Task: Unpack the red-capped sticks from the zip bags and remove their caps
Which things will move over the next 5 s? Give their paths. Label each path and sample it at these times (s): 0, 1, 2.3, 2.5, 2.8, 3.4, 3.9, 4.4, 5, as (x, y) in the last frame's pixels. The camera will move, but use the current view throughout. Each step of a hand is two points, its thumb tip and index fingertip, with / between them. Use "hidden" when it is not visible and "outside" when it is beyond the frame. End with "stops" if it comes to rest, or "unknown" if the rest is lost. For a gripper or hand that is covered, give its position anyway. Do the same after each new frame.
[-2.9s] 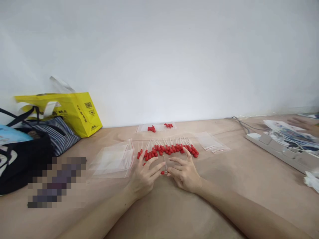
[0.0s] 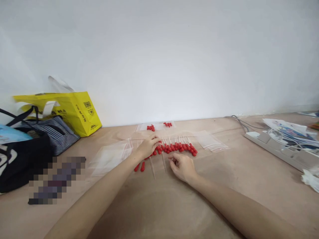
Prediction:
red rubber cap: hidden (159, 167) (132, 157) (133, 165) (133, 165) (134, 165) (134, 165) hidden hidden
clear stick: hidden (165, 166) (167, 155) (168, 157) (166, 160) (166, 166) (166, 166) hidden hidden
clear stick: hidden hidden hidden hidden hidden hidden hidden (163, 163) (165, 169)
left hand: (160, 143)/(163, 145) (158, 168)/(162, 164) (133, 159)/(135, 155) (137, 164)/(135, 164) (139, 161)/(136, 166) (154, 156)/(155, 155) (170, 148)/(170, 148) (149, 169)/(154, 165) (158, 169)/(161, 166)
right hand: (172, 160)/(169, 161) (167, 166)/(164, 166) (176, 163)/(166, 157) (173, 162)/(167, 161) (166, 163)/(164, 164) (176, 161)/(173, 162) (176, 161)/(173, 163) (165, 165)/(161, 157) (167, 167)/(161, 166)

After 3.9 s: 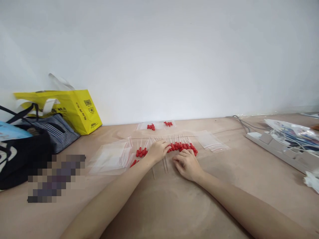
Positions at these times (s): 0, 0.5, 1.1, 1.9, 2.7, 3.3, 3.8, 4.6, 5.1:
red rubber cap: hidden (155, 164) (158, 168) (158, 171) (144, 158) (134, 163) hidden hidden hidden
clear stick: hidden (163, 162) (164, 168) (164, 171) (169, 166) (168, 156) (167, 161) (165, 165) hidden
left hand: (170, 147)/(170, 147) (148, 168)/(153, 164) (157, 168)/(161, 165) (153, 171)/(158, 171) (143, 164)/(150, 165) (141, 160)/(137, 161) (146, 165)/(145, 167) (161, 145)/(159, 143) (148, 160)/(149, 159)
right hand: (176, 161)/(173, 162) (165, 164)/(161, 156) (167, 166)/(161, 165) (165, 170)/(163, 171) (170, 164)/(168, 166) (175, 161)/(168, 157) (170, 162)/(165, 151) (174, 162)/(169, 159) (170, 162)/(166, 151)

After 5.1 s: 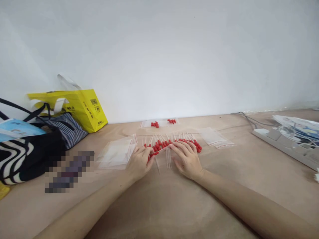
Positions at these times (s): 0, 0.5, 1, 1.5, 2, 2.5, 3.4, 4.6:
red rubber cap: (155, 153) (158, 161) (162, 163) (161, 166) (157, 163) (136, 154) hidden hidden
clear stick: (164, 149) (166, 161) (167, 163) (167, 166) (174, 162) (172, 151) (170, 157) hidden
left hand: (153, 155)/(154, 154) (153, 155)/(154, 156) (162, 163)/(162, 164) (159, 164)/(160, 167) (157, 162)/(159, 164) (144, 153)/(143, 150) (155, 147)/(155, 149) (158, 161)/(159, 163)
right hand: (175, 157)/(170, 147) (169, 161)/(167, 160) (170, 162)/(169, 164) (171, 164)/(169, 166) (174, 162)/(172, 162) (179, 156)/(172, 152) (174, 159)/(167, 154) (173, 159)/(169, 154)

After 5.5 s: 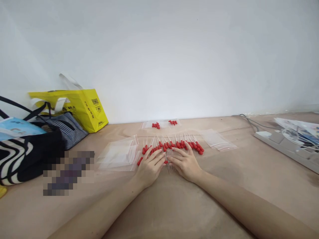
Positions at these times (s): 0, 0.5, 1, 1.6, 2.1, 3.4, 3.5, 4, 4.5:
red rubber cap: (165, 162) (167, 164) (165, 165) (165, 164) (158, 152) (162, 157) stops
clear stick: (170, 163) (172, 165) (171, 166) (171, 165) (174, 154) (169, 157) hidden hidden hidden
left hand: (164, 163)/(168, 159) (161, 164)/(167, 163) (158, 164)/(167, 164) (158, 163)/(166, 163) (154, 153)/(157, 152) (150, 146)/(146, 149) (153, 146)/(147, 150) (153, 145)/(148, 148) (163, 159)/(162, 158)
right hand: (170, 162)/(167, 159) (174, 162)/(170, 164) (173, 164)/(170, 164) (173, 163)/(169, 164) (178, 153)/(174, 150) (168, 163)/(166, 154) (168, 163)/(166, 152) (177, 153)/(174, 152) (173, 161)/(169, 154)

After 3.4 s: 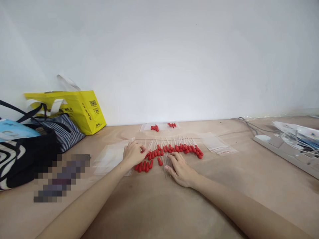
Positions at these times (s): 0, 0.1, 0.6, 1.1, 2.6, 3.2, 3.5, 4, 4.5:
red rubber cap: hidden hidden hidden hidden (167, 169) (153, 162) stops
clear stick: hidden hidden hidden (168, 154) (172, 170) (174, 154) (174, 158) (174, 163) hidden
left hand: (149, 149)/(144, 152) (152, 150)/(146, 153) (151, 149)/(147, 152) (162, 163)/(161, 163) (160, 170)/(167, 169) (159, 161)/(155, 162) (161, 160)/(155, 162) (143, 149)/(142, 150) (149, 144)/(142, 146)
right hand: (167, 167)/(165, 158) (167, 168)/(165, 156) (176, 157)/(173, 156) (172, 166)/(168, 158) (173, 169)/(170, 170) (183, 161)/(175, 155) (181, 162)/(173, 157) (180, 165)/(174, 164) (173, 166)/(170, 163)

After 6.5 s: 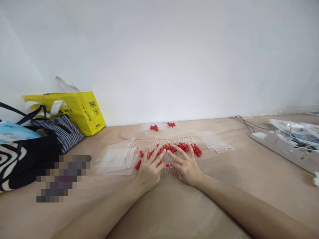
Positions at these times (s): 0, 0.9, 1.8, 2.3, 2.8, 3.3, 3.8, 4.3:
red rubber cap: (168, 166) (168, 167) (168, 166) (156, 152) (137, 149) (138, 157) hidden hidden
clear stick: (172, 167) (172, 167) (173, 167) (178, 158) (178, 153) (178, 154) (175, 164) (175, 164)
left hand: (161, 165)/(166, 165) (163, 166)/(168, 167) (163, 166)/(167, 168) (157, 163)/(161, 165) (135, 151)/(139, 148) (142, 159)/(141, 157) (142, 149)/(138, 152) (152, 152)/(150, 154)
right hand: (172, 165)/(172, 166) (173, 166)/(170, 166) (173, 165)/(170, 166) (179, 161)/(176, 161) (184, 158)/(177, 153) (184, 159)/(175, 156) (176, 160)/(172, 160) (179, 157)/(174, 151)

